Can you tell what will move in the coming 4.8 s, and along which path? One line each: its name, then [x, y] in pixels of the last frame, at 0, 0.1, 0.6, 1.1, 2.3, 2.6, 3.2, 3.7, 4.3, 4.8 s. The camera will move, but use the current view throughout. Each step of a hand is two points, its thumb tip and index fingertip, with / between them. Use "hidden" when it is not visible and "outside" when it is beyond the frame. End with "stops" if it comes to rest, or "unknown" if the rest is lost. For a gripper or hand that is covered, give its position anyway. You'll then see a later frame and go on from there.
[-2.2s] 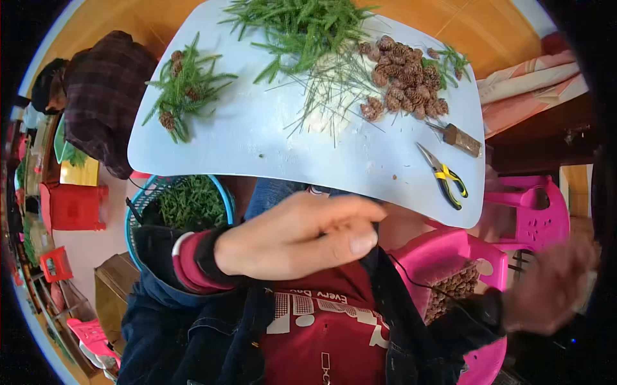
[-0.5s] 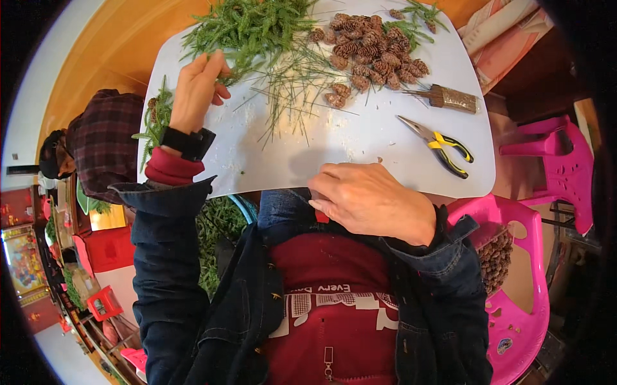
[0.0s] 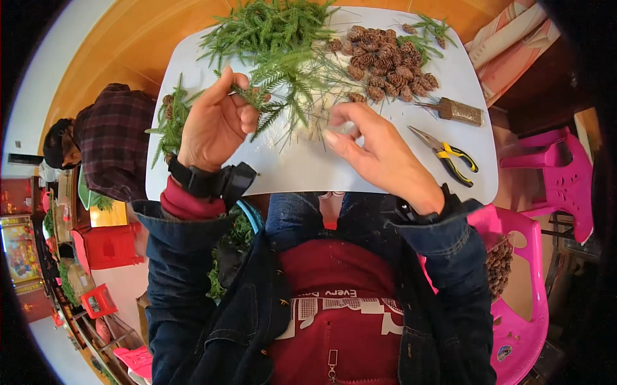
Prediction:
green artificial pine sprig ring: [275, 87] [287, 91] [303, 117] [325, 138] [321, 184] [319, 181] [334, 160] [313, 172] [320, 182] [318, 186]
left hand: [224, 70]/[245, 83] [228, 77]/[250, 86] [241, 105]/[271, 105] [295, 137]/[288, 127] [298, 180]/[307, 172] [289, 178]/[301, 167] [306, 178]/[320, 174] [286, 168]/[300, 164] [292, 176]/[305, 168] [296, 179]/[302, 170]
right hand: [332, 136]/[335, 119] [318, 125]/[324, 109] [332, 123]/[330, 106] [348, 142]/[345, 125] [364, 183]/[359, 136] [356, 189]/[352, 148] [348, 183]/[350, 172] [358, 170]/[364, 143] [337, 175]/[338, 162] [343, 178]/[340, 165]

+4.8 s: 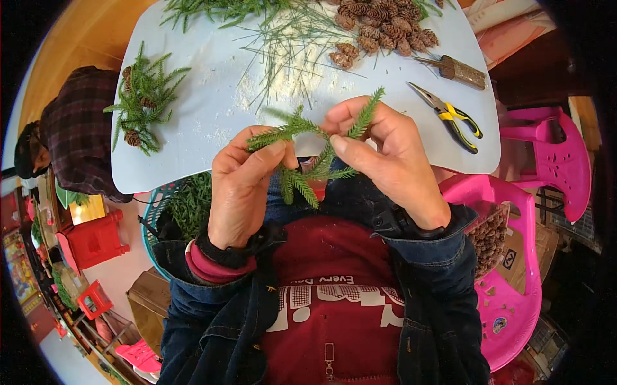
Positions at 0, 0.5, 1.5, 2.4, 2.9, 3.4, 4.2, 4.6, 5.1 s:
green artificial pine sprig ring: [308, 152] [311, 161] [274, 146] [291, 161] [296, 168] [303, 164] [309, 164] [308, 169] [309, 173]
thin piece of wire: hidden hidden hidden hidden hidden [444, 129] [317, 183] [314, 179] hidden
left hand: [278, 146]/[285, 134] [272, 143]/[291, 139] [246, 145]/[249, 140] [260, 158]/[265, 151] [270, 158]/[271, 156] [277, 156]/[281, 151] [277, 177]/[281, 153] [285, 181]/[292, 164] [286, 181]/[291, 164]
right hand: [337, 142]/[332, 125] [331, 150]/[332, 136] [378, 121]/[378, 119] [434, 60]/[426, 53] [436, 44]/[435, 32] [440, 143]/[424, 138] [329, 195]/[322, 190] [331, 189]/[322, 177] [331, 190]/[321, 180]

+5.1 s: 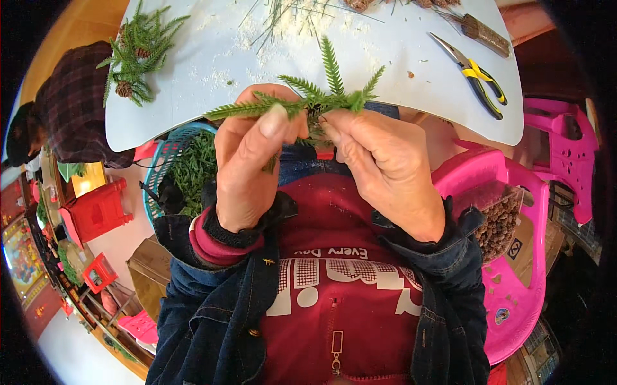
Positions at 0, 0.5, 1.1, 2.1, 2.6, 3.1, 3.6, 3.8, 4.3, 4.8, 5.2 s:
green artificial pine sprig ring: [314, 106] [308, 102] [305, 109] [309, 116] [316, 121] [309, 113] [309, 108] [309, 107] [306, 108] [309, 101] [290, 99]
thin piece of wire: hidden hidden [302, 111] [307, 115] [313, 115] [318, 119] [324, 111] [325, 118] [327, 120] [330, 122] [332, 124]
left hand: [285, 113]/[293, 96] [288, 105]/[295, 100] [273, 97]/[282, 97] [284, 100]/[297, 102] [282, 100]/[302, 105] [284, 103]/[302, 100] [268, 120]/[303, 96] [260, 123]/[297, 96] [249, 125]/[290, 99] [269, 107]/[292, 103] [244, 91]/[263, 93]
right hand: [341, 132]/[330, 118] [327, 129]/[318, 120] [333, 126]/[327, 117] [337, 100]/[333, 92] [340, 102]/[337, 89] [345, 137]/[345, 134] [341, 124]/[343, 128] [341, 121]/[343, 125] [338, 118]/[342, 126] [338, 116]/[343, 124] [348, 136]/[350, 140]

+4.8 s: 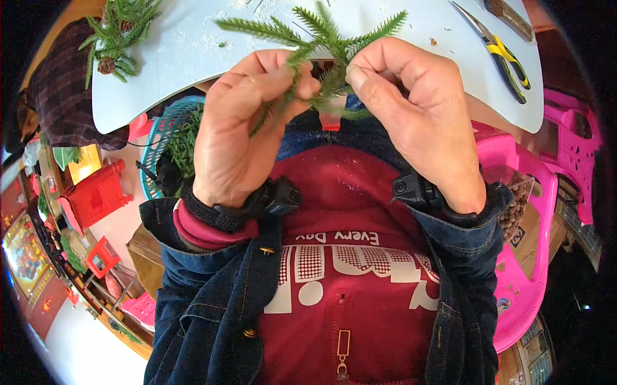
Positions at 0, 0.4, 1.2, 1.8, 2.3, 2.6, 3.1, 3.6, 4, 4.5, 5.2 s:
green artificial pine sprig ring: [318, 60] [294, 58] [298, 56] [299, 73] [294, 79] [297, 80] [283, 93] [286, 75] [230, 128] [248, 140] [263, 131]
thin piece of wire: [343, 86] [345, 88] [344, 90] [348, 101] [351, 110] [345, 56] [356, 30] [440, 21] [452, 29] [445, 37] [443, 39]
left hand: [269, 66]/[296, 63] [238, 50]/[261, 51] [245, 60]/[271, 53] [249, 57]/[263, 67] [248, 56]/[262, 71] [261, 62]/[272, 66] [253, 65]/[262, 65] [243, 63]/[257, 63] [214, 67]/[227, 88] [209, 87]/[238, 106] [223, 66]/[249, 94]
right hand: [353, 79]/[358, 89] [365, 102]/[367, 108] [364, 101]/[366, 104] [362, 99]/[363, 103] [383, 127]/[381, 129] [382, 121]/[382, 123] [382, 102]/[380, 103] [437, 63]/[427, 68] [448, 73]/[438, 78] [443, 79]/[434, 80] [443, 81]/[432, 82]

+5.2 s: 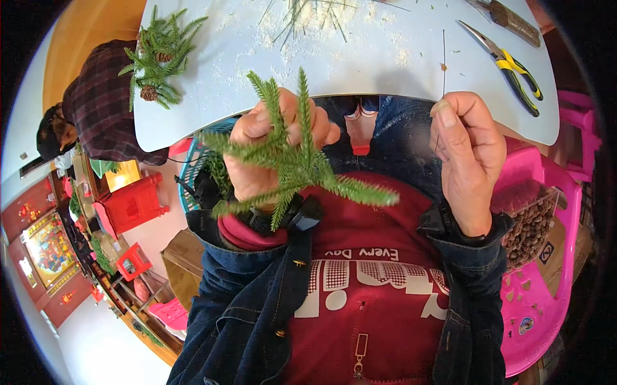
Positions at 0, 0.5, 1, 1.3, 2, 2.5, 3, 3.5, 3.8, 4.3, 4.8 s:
green artificial pine sprig ring: [291, 164] [337, 108] [339, 106] [342, 111] [336, 110] [339, 137] [337, 147] [341, 147] [348, 146] [339, 119] [330, 67]
thin piece of wire: [444, 67] [455, 70] [360, 145] [361, 149] [364, 159] [366, 167] [353, 139] [340, 111] hidden hidden hidden
left hand: [255, 110]/[279, 132] [293, 97]/[313, 90] [307, 101]/[316, 89] [316, 107]/[322, 96] [322, 109]/[329, 113] [330, 120]/[341, 127] [332, 125]/[342, 138] [347, 129]/[353, 137] [351, 133]/[356, 141] [318, 102]/[327, 111] [306, 44]/[316, 54]
right hand: [447, 108]/[438, 110] [446, 122]/[443, 123] [388, 157]/[389, 157] [375, 149]/[377, 146] [361, 134]/[362, 130] [370, 102]/[371, 99] [365, 123]/[357, 113] [375, 118]/[371, 111] [353, 108]/[361, 109] outside/[415, 9] [400, 4]/[396, 9]

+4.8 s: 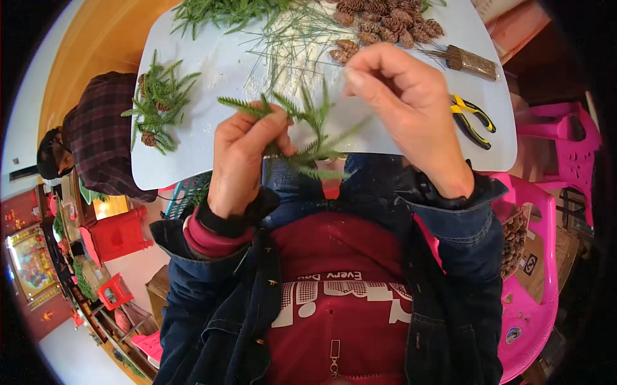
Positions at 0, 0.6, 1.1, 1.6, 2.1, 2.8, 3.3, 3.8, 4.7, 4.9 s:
green artificial pine sprig ring: [299, 133] [256, 75] [250, 66] [216, 63] [209, 70] hidden hidden [217, 59] [205, 31] [230, 41]
left hand: [280, 114]/[288, 121] [229, 63]/[241, 69] [222, 55]/[233, 57] [195, 48]/[203, 47] [170, 48]/[176, 52] [159, 65]/[161, 64] [173, 62]/[187, 52] [161, 73]/[177, 64] [208, 47]/[202, 49] [213, 52]/[209, 51]
right hand: [350, 83]/[349, 86] [353, 97]/[351, 92] [318, 70]/[313, 57] [332, 52]/[328, 42] [337, 43]/[332, 44] [370, 77]/[369, 76] [410, 101]/[396, 86] [435, 111]/[428, 97] [416, 102]/[408, 86] [423, 105]/[420, 87]

